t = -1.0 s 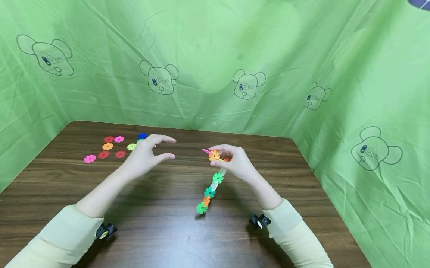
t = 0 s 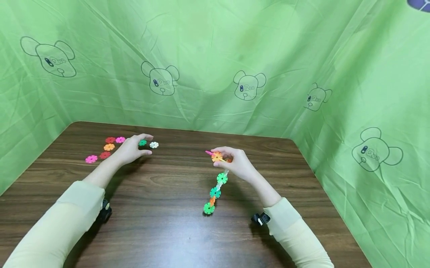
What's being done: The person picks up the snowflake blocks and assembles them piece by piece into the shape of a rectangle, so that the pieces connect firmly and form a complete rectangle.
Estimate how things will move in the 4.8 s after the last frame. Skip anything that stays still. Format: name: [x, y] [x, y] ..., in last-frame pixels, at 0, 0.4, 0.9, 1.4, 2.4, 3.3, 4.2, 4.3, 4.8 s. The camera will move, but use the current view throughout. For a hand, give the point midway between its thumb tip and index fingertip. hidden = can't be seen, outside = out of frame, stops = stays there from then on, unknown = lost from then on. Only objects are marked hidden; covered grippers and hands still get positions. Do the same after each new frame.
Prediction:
white snowflake block: [154, 145] [154, 145] [155, 147] [155, 150] [164, 148] [186, 150] [197, 152] stops
left hand: [149, 145] [149, 144] [152, 147] [153, 150] [163, 147] [186, 146] [196, 149] [196, 149] [198, 152]

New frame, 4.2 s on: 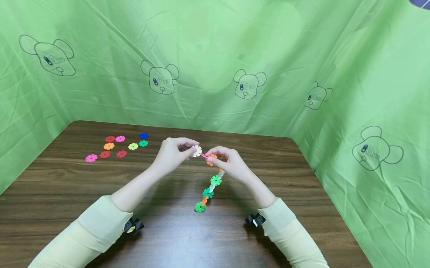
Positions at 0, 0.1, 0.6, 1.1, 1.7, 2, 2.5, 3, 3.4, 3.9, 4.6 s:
multicolored snowflake block chain: [216, 180] [215, 180] [217, 181] [213, 183] [210, 180] [208, 179] [203, 176] [202, 177] stops
white snowflake block: [197, 151] [197, 152] [198, 154] [199, 152] [207, 147] [212, 149] [216, 151] stops
left hand: [196, 148] [196, 148] [198, 151] [198, 149] [175, 139] [155, 135] [130, 139] [122, 149] [120, 153] stops
right hand: [205, 159] [205, 159] [205, 159] [204, 157] [211, 155] [214, 157] stops

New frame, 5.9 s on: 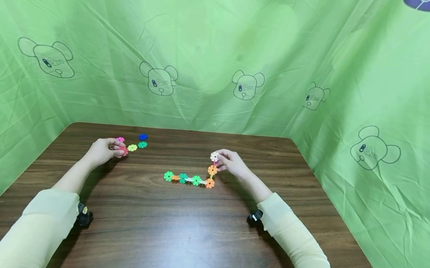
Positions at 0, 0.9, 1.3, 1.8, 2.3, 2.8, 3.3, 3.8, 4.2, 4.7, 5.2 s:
multicolored snowflake block chain: [197, 181] [198, 179] [198, 178] [196, 177] [195, 176] [194, 175] [192, 171] [191, 173] [195, 177] [197, 178] [200, 179]
white snowflake block: [215, 156] [215, 154] [215, 154] [212, 154] [211, 155] [209, 155] [207, 159] [208, 159] [214, 158] [218, 158] [220, 158]
red snowflake block: [123, 150] [151, 148] [166, 148] [183, 150] [195, 154] [200, 155] [199, 160] [201, 160] [206, 158] [209, 158] [213, 157]
left hand: [121, 150] [149, 144] [165, 146] [182, 148] [193, 152] [199, 154] [199, 156] [200, 155] [193, 152] [175, 145] [144, 143]
right hand: [213, 157] [213, 154] [212, 154] [211, 154] [209, 155] [207, 157] [205, 161] [205, 160] [210, 159] [214, 158] [215, 158]

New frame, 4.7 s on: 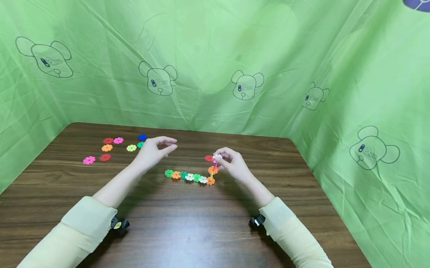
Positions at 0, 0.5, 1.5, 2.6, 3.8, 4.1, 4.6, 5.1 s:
red snowflake block: [105, 157] [105, 157] [105, 157] [105, 155] [146, 145] [162, 145] [180, 150] [192, 152]
left hand: [175, 145] [143, 143] [106, 155] [105, 155] [145, 142] [158, 143] [177, 148] [188, 151]

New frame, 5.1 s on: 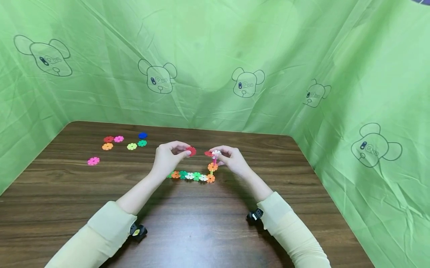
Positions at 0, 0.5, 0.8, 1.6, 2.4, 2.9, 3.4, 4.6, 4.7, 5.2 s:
red snowflake block: [191, 151] [198, 152] [199, 153] [200, 154] stops
left hand: [189, 149] [194, 151] [196, 152] [197, 153] [198, 156] [195, 156] [181, 157] [111, 157] [105, 158] [89, 160]

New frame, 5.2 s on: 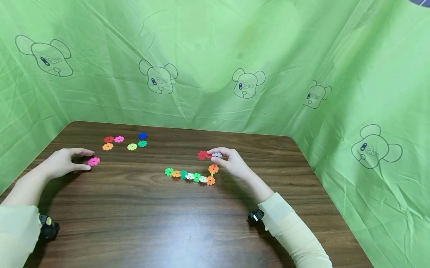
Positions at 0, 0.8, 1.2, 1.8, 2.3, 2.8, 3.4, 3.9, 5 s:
pink snowflake block: [93, 161] [94, 160] [93, 159] [103, 153] [116, 147] [133, 142] [160, 148] [174, 152] [188, 159]
left hand: [90, 160] [93, 159] [93, 161] [103, 154] [116, 147] [135, 140] [158, 144] [173, 149] [187, 156]

